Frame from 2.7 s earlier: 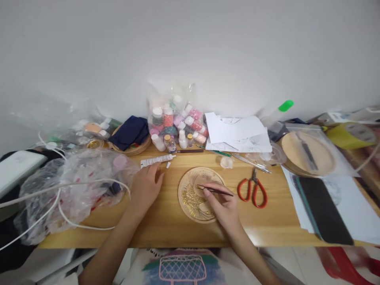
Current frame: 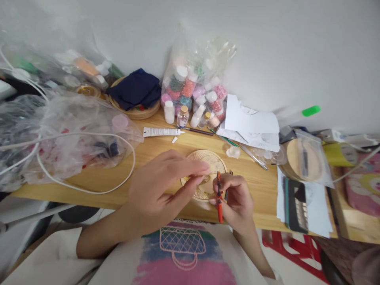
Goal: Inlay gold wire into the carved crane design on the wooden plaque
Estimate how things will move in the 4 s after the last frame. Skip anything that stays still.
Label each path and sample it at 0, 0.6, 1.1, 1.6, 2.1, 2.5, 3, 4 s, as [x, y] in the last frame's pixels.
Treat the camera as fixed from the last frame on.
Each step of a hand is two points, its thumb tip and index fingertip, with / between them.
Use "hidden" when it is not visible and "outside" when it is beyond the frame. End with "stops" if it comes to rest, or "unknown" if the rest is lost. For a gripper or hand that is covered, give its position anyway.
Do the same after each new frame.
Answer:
black tweezers: [230, 177] [230, 177] [230, 177] [230, 177] [230, 177] [230, 177] [230, 177] [226, 210]
red-handled scissors: [220, 198] [222, 198] [217, 198] [218, 202] [216, 204] [215, 204] [247, 187] [252, 183]
left hand: [199, 175]/[210, 171] [200, 175]/[212, 172] [208, 178]/[217, 163] [206, 180]/[220, 165] [208, 178]/[214, 165] [207, 177]/[209, 166] [175, 152]/[179, 150] [177, 158]/[174, 149]
right hand: [210, 196]/[221, 193] [212, 195]/[222, 194] [210, 195]/[219, 197] [207, 201]/[219, 200] [206, 202]/[219, 201] [205, 202]/[219, 204] [242, 186]/[247, 186] [233, 182]/[234, 175]

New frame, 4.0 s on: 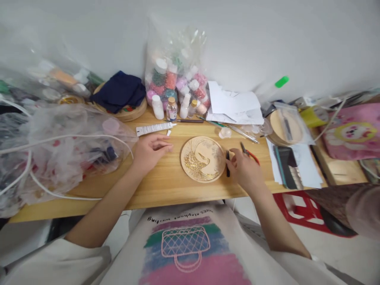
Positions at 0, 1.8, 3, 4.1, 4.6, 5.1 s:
black tweezers: [228, 164] [226, 116] [224, 106] [193, 138] [187, 141] [187, 141]
left hand: [175, 147]/[170, 140] [203, 143]/[202, 126] [197, 146]/[203, 127] [183, 178]/[182, 150] stops
right hand: [231, 159]/[230, 153] [217, 161]/[223, 143] [221, 154]/[220, 144] [197, 159]/[192, 154] [194, 162]/[189, 156] [193, 162]/[188, 156]

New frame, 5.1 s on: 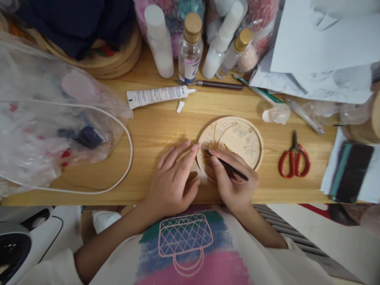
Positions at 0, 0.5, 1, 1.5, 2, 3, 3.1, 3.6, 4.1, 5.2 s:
black tweezers: [229, 165] [229, 166] [229, 165] [246, 169] [256, 173] [226, 166] [226, 166] [225, 168] stops
left hand: [195, 179]/[201, 144] [199, 175]/[200, 151] [207, 174]/[204, 148] [204, 174]/[203, 149] [199, 172]/[203, 148] [201, 174]/[201, 148] [201, 174]/[201, 147] [201, 174]/[200, 149] [201, 173]/[201, 149] [207, 173]/[203, 147]
right hand: [215, 161]/[209, 154] [215, 160]/[210, 153] [215, 160]/[210, 153] [229, 161]/[228, 156] [238, 165]/[240, 159] [214, 161]/[208, 153] stops

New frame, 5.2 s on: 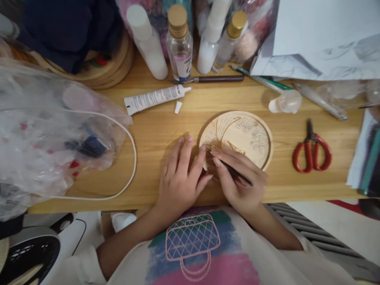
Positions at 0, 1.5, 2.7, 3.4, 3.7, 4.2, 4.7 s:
round wooden crane plaque: [236, 146] [225, 174] [232, 177] [232, 176] [231, 176] [235, 177] [234, 184]
black tweezers: [231, 169] [262, 219] [273, 151] [271, 150] [271, 150] [272, 148] [278, 145]
left hand: [212, 173]/[205, 147] [208, 165]/[208, 140] [233, 184]/[231, 152] [235, 181]/[229, 150] [234, 180]/[230, 151] [235, 177]/[234, 148] [219, 148]/[224, 129]
right hand: [218, 163]/[211, 156] [248, 219]/[241, 214] [252, 153]/[246, 149] [250, 153]/[244, 149] [249, 153]/[245, 149] [251, 151]/[248, 148] [257, 149]/[256, 150]

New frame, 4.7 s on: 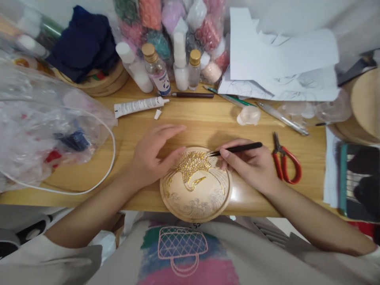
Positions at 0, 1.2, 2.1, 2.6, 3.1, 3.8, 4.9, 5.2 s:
round wooden crane plaque: [195, 184] [188, 180] stops
black tweezers: [236, 149] [249, 152] [234, 156] [234, 155] [233, 153] [233, 160] [234, 156] [234, 156]
left hand: [184, 148]/[187, 131] [203, 180]/[199, 154] [205, 181]/[200, 156] [205, 181]/[200, 156] [204, 180]/[199, 157] [204, 179]/[199, 157] [202, 179]/[200, 156] [204, 179]/[202, 156]
right hand: [219, 152]/[219, 153] [223, 155]/[225, 148] [216, 160]/[212, 158] [215, 159]/[212, 158] [214, 158]/[213, 155] [216, 161]/[210, 159] stops

